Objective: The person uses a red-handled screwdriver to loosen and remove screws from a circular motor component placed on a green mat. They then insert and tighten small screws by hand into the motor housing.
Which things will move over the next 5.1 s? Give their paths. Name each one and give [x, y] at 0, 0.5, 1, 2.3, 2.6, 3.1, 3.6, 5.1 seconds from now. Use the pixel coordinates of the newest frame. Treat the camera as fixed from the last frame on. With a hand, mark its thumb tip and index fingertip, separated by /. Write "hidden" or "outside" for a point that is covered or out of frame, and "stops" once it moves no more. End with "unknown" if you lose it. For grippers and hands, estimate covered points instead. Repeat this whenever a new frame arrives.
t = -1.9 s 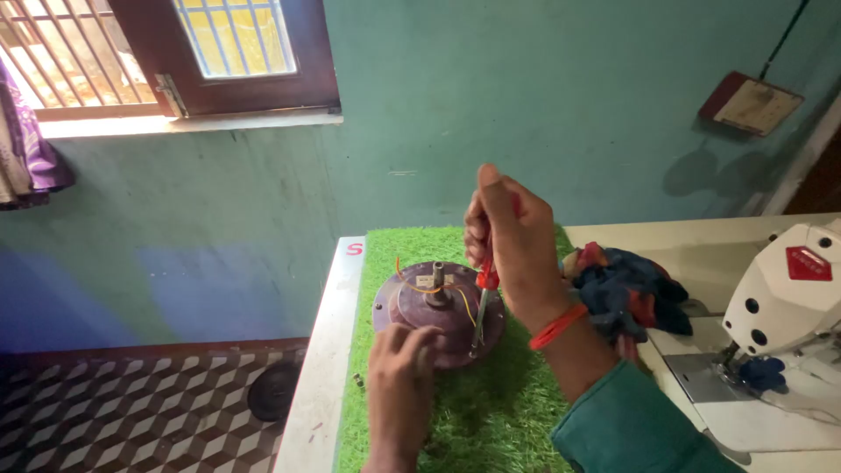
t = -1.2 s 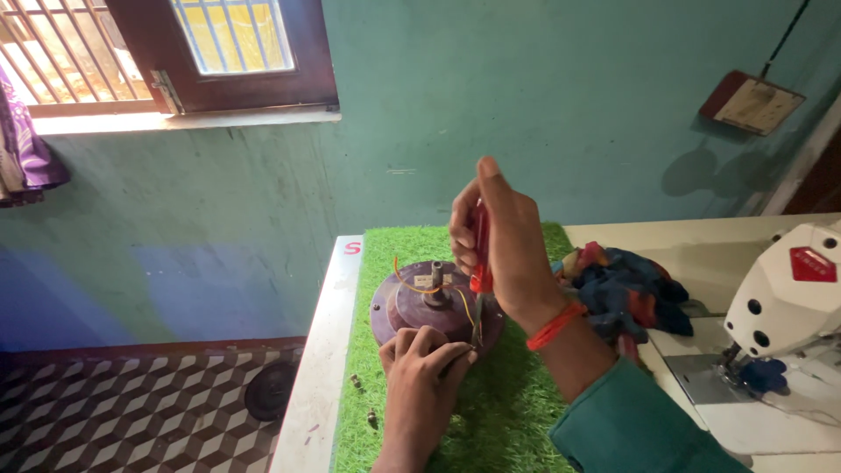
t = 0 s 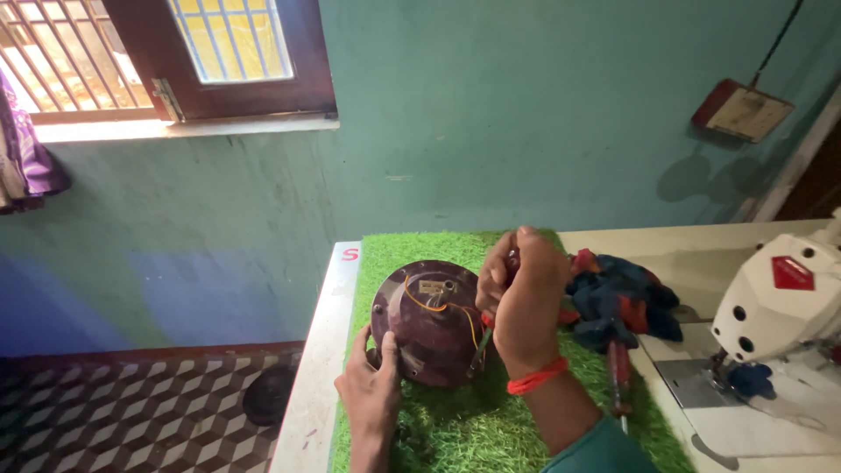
red-handled screwdriver: [491, 315] [471, 310] [479, 318] [485, 331] [490, 328] [497, 324] [504, 334] [544, 300]
left hand: [391, 335]/[373, 326] [384, 331]/[371, 336] [378, 329]/[371, 325] [380, 325]/[373, 325] [379, 326]/[371, 325] [378, 326]/[371, 324] [381, 321]/[369, 319] [390, 351]/[353, 341]
right hand: [526, 232]/[509, 277] [461, 221]/[490, 267] [460, 254]/[437, 302] [507, 251]/[510, 299] [522, 249]/[520, 290] [541, 242]/[531, 290] [550, 239]/[533, 288] [558, 201]/[577, 247]

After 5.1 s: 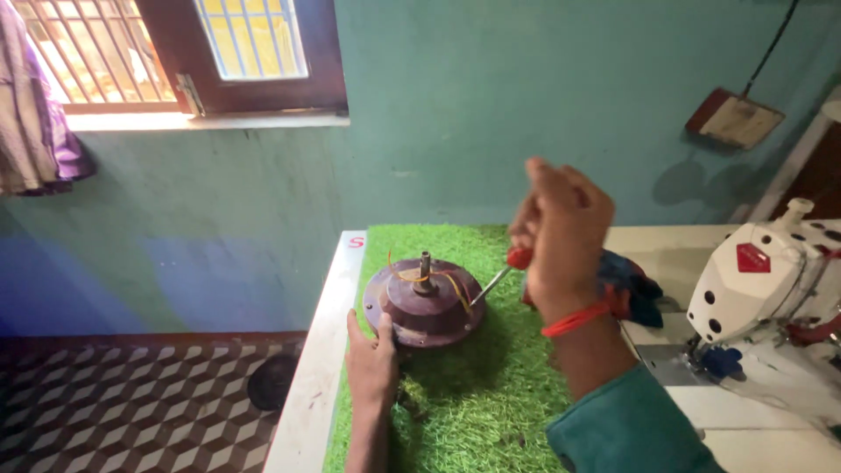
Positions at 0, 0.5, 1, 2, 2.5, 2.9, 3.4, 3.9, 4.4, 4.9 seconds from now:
round maroon fan motor: [424, 301] [411, 287] [416, 286] [420, 289] [425, 291] [427, 294] [429, 294] [429, 295] [429, 297] [431, 303]
red-handled screwdriver: [519, 258] [557, 264] [546, 270] [511, 279] [506, 278] [483, 281] [450, 273] [437, 277] [428, 261] [418, 270]
left hand: [384, 318]/[350, 310] [409, 326]/[357, 286] [406, 327]/[362, 290] [365, 311]/[359, 299] [370, 309]/[366, 306] [384, 309]/[362, 306] [396, 313]/[366, 297] [397, 311]/[368, 296] [392, 310]/[366, 297] [388, 305]/[367, 300]
right hand: [533, 169]/[549, 209] [598, 169]/[605, 214] [583, 178]/[592, 224] [538, 193]/[550, 235] [535, 191]/[547, 235] [506, 189]/[520, 231] [457, 174]/[471, 228] [435, 182]/[456, 232] [419, 163]/[415, 217] [384, 203]/[380, 248]

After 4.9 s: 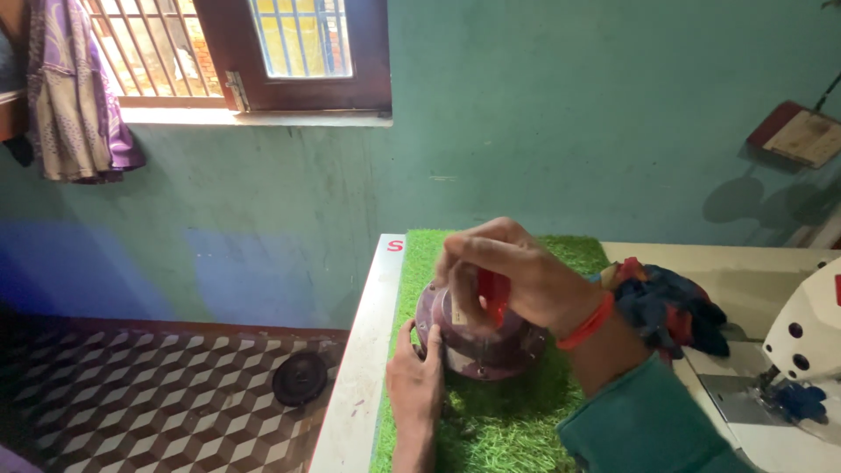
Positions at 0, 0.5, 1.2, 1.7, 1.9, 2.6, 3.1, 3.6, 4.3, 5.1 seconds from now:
round maroon fan motor: [478, 328] [464, 325] [471, 333] [470, 331] [468, 326] [461, 323] [445, 323] [441, 326] [451, 324] [448, 327]
red-handled screwdriver: [493, 305] [490, 322] [506, 333] [499, 351] [509, 362] [550, 359] [553, 346] [593, 318] [578, 308] [541, 316]
left hand: [434, 328]/[410, 320] [429, 328]/[409, 323] [424, 315]/[419, 332] [423, 315]/[421, 331] [422, 321]/[418, 335] [412, 335]/[411, 354] [419, 353]/[443, 377] [406, 354]/[430, 373] [393, 334]/[397, 337] [404, 336]/[403, 335]
right hand: [461, 231]/[451, 277] [497, 213]/[492, 274] [491, 249]/[523, 297] [501, 268]/[515, 327] [513, 279]/[520, 339] [600, 278]/[592, 336] [608, 289]/[590, 341] [662, 239]/[652, 297] [656, 216]/[631, 264] [595, 226]/[581, 268]

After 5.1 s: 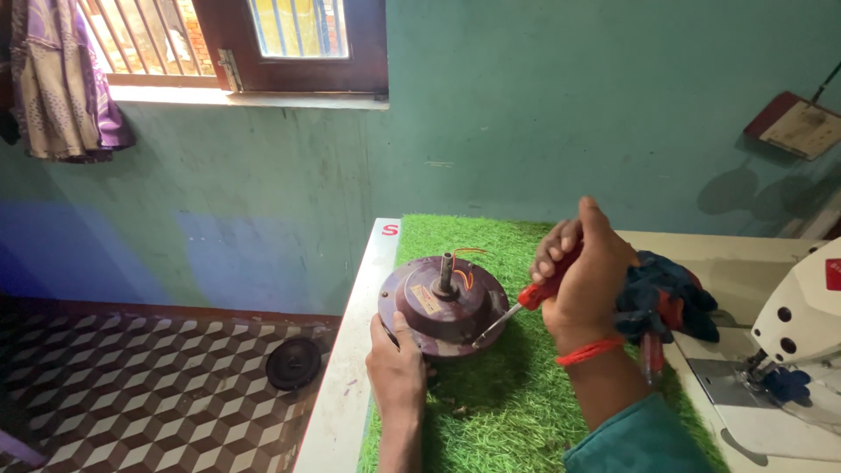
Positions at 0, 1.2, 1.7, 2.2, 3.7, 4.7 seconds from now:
red-handled screwdriver: [535, 293] [506, 284] [501, 284] [488, 288] [504, 326] [562, 311]
left hand: [398, 312]/[398, 312] [397, 313]/[396, 311] [398, 313]/[398, 311] [397, 313]/[395, 311] [395, 318]/[390, 312] [399, 324]/[379, 303]
right hand: [592, 203]/[576, 245] [537, 179]/[529, 230] [528, 185]/[519, 235] [496, 215]/[505, 251] [538, 257]/[530, 293] [543, 315]/[538, 309]

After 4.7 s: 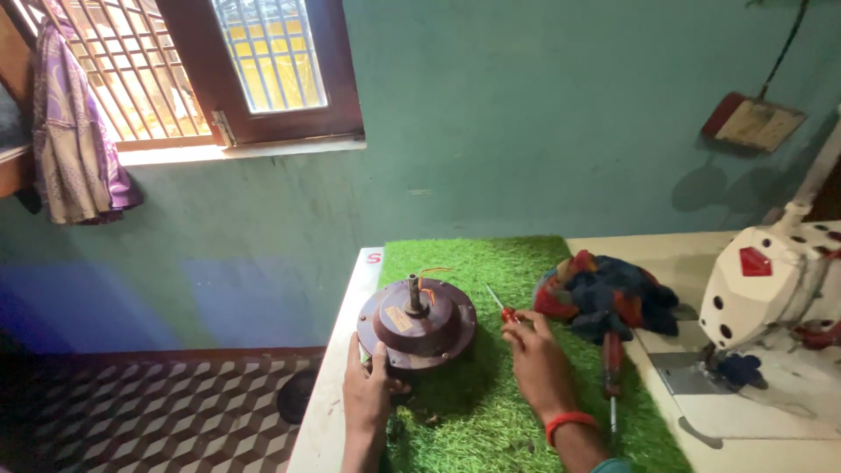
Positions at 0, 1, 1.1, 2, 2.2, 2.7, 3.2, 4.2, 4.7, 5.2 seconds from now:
round maroon fan motor: [417, 322] [420, 326] [421, 326] [429, 327] [426, 326] [431, 326] stops
small metal screw: hidden hidden hidden [430, 414] [430, 414] [438, 413] [450, 361] [446, 366] stops
left hand: [376, 344]/[360, 326] [359, 355]/[333, 333] [355, 356]/[332, 336] [349, 348]/[349, 342] [358, 345]/[347, 337] [358, 344]/[358, 344] [379, 346]/[364, 341] [381, 346]/[369, 344] stops
right hand: [508, 324]/[505, 320] [505, 348]/[500, 335] [504, 349]/[500, 336] [438, 425]/[441, 412] [441, 424]/[443, 412] [442, 423]/[445, 412] [452, 369]/[452, 354] [459, 380]/[447, 360] [449, 376]/[449, 359] [454, 382]/[448, 365]

